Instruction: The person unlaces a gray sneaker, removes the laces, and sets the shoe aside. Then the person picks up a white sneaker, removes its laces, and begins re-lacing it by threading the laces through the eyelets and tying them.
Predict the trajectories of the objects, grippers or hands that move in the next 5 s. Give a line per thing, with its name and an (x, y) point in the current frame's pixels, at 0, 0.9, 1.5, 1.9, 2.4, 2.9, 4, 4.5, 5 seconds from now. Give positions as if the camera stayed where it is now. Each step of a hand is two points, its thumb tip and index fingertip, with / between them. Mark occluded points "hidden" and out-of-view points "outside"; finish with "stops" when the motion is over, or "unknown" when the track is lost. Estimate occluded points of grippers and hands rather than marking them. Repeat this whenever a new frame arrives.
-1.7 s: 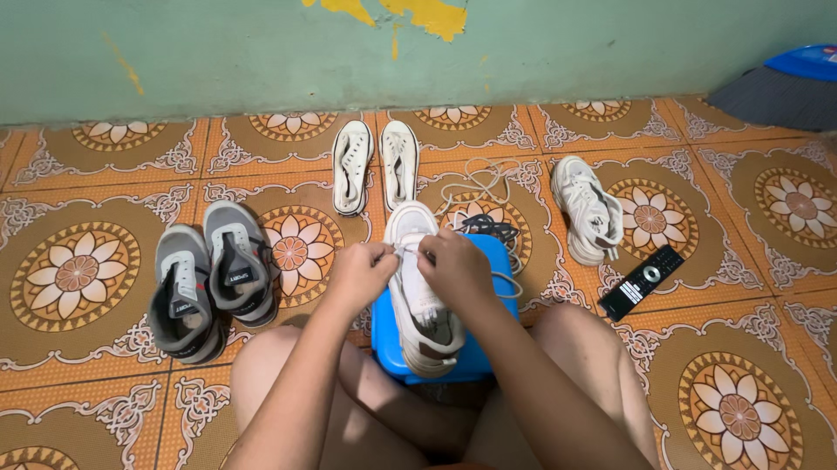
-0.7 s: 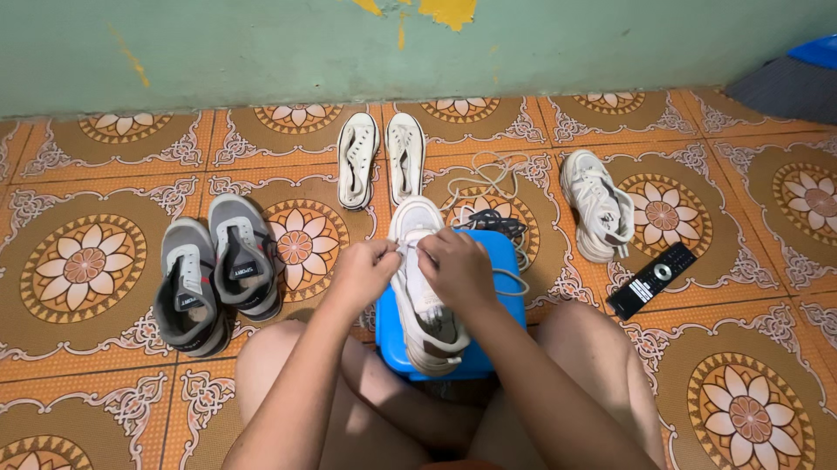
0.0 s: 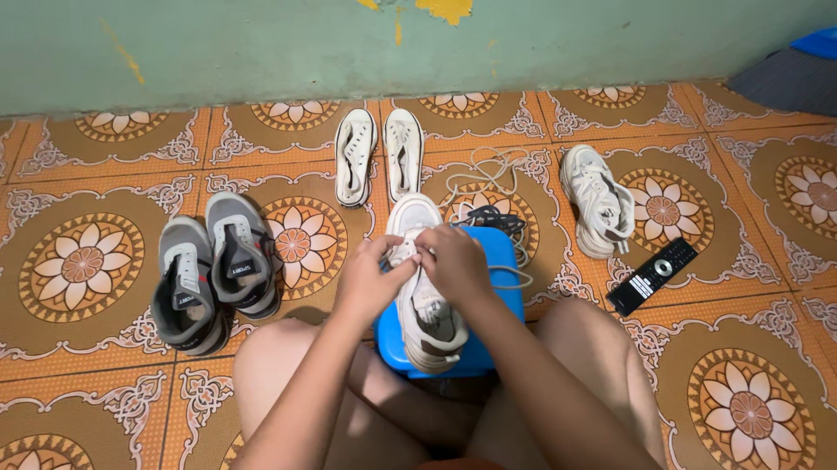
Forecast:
white shoelace: (411, 242) (393, 238) (404, 242) stops
left hand: (416, 262)/(399, 242) (376, 231)/(369, 231) (396, 251)/(392, 241) (395, 261)/(390, 255) (389, 289)/(381, 271) (395, 258)/(389, 251) (387, 265)/(387, 255) (389, 265)/(375, 252) (391, 263)/(387, 258)
right hand: (418, 252)/(421, 247) (423, 267)/(431, 249) (445, 291)/(456, 262) (448, 290)/(453, 269) stops

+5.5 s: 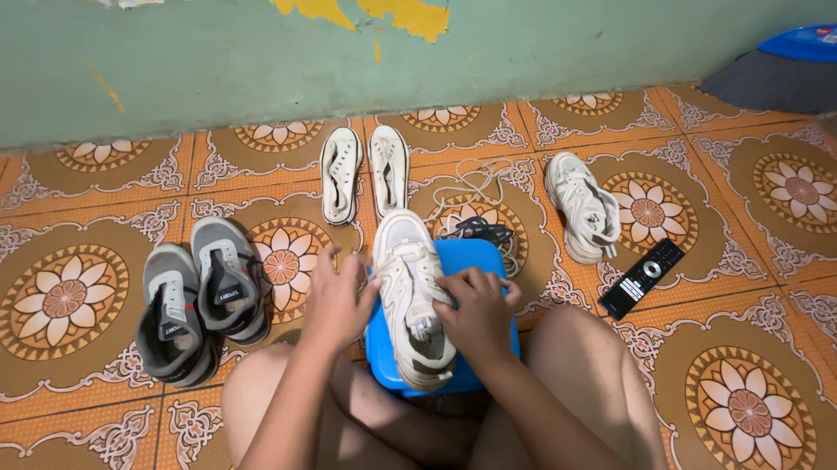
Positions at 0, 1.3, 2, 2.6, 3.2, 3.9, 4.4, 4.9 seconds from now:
white shoelace: (390, 258) (415, 251) (421, 247) (423, 246) (418, 245) (430, 247) (420, 249) (439, 245)
left hand: (376, 283)/(363, 267) (403, 243)/(402, 241) (408, 262)/(408, 260) (411, 260)/(409, 260) (412, 259)/(405, 249) (418, 300)/(391, 275) (419, 303)/(396, 278) (418, 303)/(396, 280)
right hand: (437, 302)/(438, 284) (435, 261)/(433, 251) (444, 264)/(429, 255) (441, 262)/(430, 249) (426, 256)/(420, 242) (469, 250)/(472, 248) (432, 256)/(433, 248) (479, 239)/(479, 232)

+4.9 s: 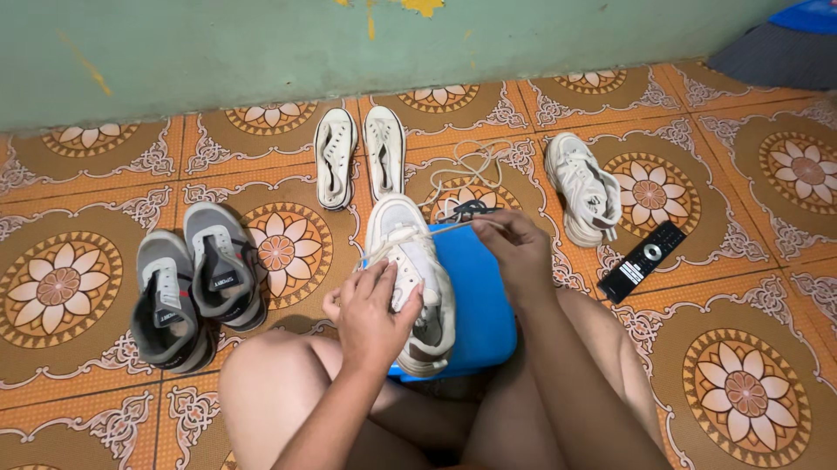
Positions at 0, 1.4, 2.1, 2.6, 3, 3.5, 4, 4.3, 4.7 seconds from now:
white chunky sneaker: (413, 285) (414, 285) (414, 284) (416, 283) (416, 283) (417, 284) (415, 285) (417, 285) (420, 306)
white shoelace: (437, 231) (418, 237) (428, 239) (421, 240) (431, 237) (425, 243) (431, 242) (434, 244) (438, 260)
left hand: (416, 291)/(394, 267) (417, 292)/(393, 268) (417, 291)/(393, 266) (419, 291)/(393, 265) (419, 293)/(394, 266) (419, 293)/(393, 267) (418, 293)/(392, 267) (418, 293)/(395, 268) (426, 316)/(397, 286)
right hand: (478, 225)/(478, 218) (439, 242)/(438, 232) (466, 248)/(473, 242) (435, 242)/(432, 236) (472, 243)/(469, 240) (439, 245)/(437, 238) (465, 257)/(465, 253) (476, 267)/(477, 260) (480, 283)/(482, 276)

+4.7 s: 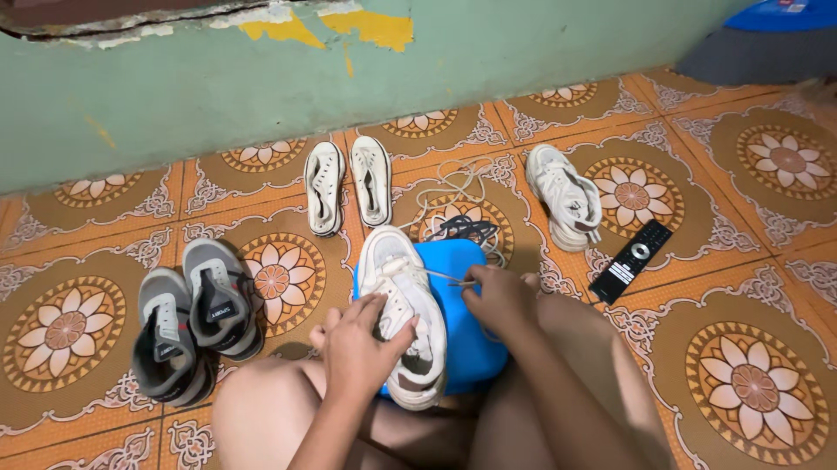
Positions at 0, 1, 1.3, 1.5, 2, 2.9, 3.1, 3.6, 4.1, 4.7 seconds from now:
white chunky sneaker: (407, 316) (413, 343) (413, 337) stops
white shoelace: (425, 272) (401, 287) (402, 285) (400, 285) (402, 287) (397, 293) (398, 295) (376, 307) (393, 288) (389, 291)
left hand: (413, 325)/(384, 299) (410, 334)/(389, 311) (371, 325)/(375, 313) (368, 326)/(373, 314) (371, 324)/(376, 314) (385, 303)/(376, 306) (372, 310)/(363, 313) (336, 321)/(327, 328) (382, 311)/(374, 304) (372, 313)/(362, 297)
right hand: (467, 290)/(469, 285) (410, 274)/(416, 272) (418, 294)/(424, 296) (415, 304)/(419, 301) (413, 302)/(418, 299) (415, 308)/(415, 291) (409, 316)/(427, 286) (423, 345)/(434, 317) (428, 332)/(432, 313) (431, 330)/(433, 312)

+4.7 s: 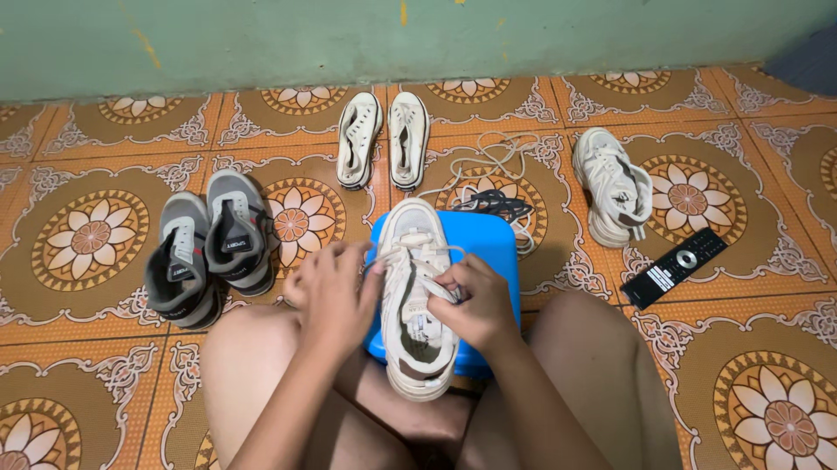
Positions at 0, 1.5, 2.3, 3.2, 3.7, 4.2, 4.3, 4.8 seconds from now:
white chunky sneaker: (417, 299) (417, 300) (416, 301) (416, 299) (416, 301) (416, 306) (416, 307) (401, 311)
white shoelace: (399, 251) (396, 257) (390, 259) (392, 258) (388, 261) (394, 254) (382, 257) (292, 250)
left hand: (377, 271)/(369, 252) (359, 285)/(351, 279) (356, 295)/(356, 283) (368, 276)/(367, 269) (363, 262)/(352, 265) (375, 261)/(361, 264) (361, 257)/(350, 249) (186, 245)/(194, 240)
right hand: (436, 299)/(442, 281) (435, 298)/(445, 287) (436, 303)/(443, 288) (435, 301)/(446, 289) (434, 300)/(444, 287) (433, 302)/(443, 289) (433, 303)/(444, 289) (392, 281)/(381, 265)

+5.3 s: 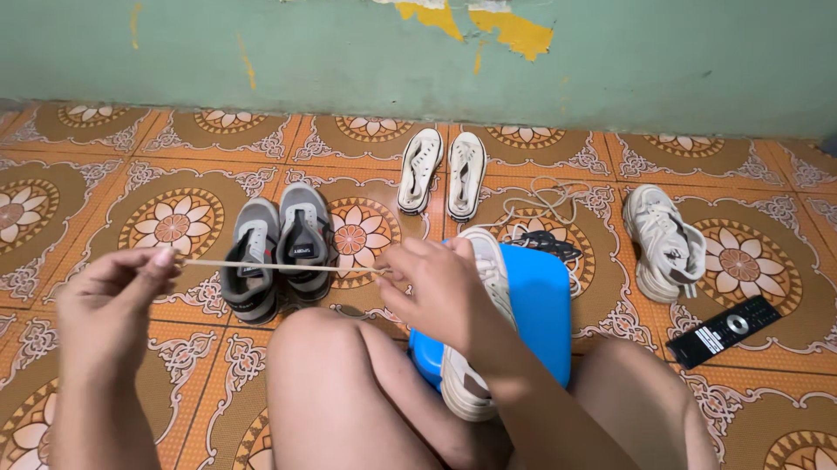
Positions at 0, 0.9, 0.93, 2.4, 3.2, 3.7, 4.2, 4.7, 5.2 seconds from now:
white shoelace: (281, 266) (344, 291) (348, 291) (496, 271) (493, 273) (485, 280) (490, 278) (496, 279) (490, 282)
left hand: (161, 260)/(162, 254) (304, 234)/(315, 223) (313, 232)/(322, 220) (489, 290)/(488, 284) (492, 288)/(487, 285) (486, 317)/(467, 292) (494, 324)/(472, 299) stops
right hand: (382, 284)/(385, 274) (395, 285)/(393, 257) (401, 283)/(401, 258) (516, 300)/(508, 284) (508, 291)/(503, 294) (509, 289)/(507, 285) (525, 286)/(527, 269) (531, 279)/(531, 272) (529, 282)/(518, 280)

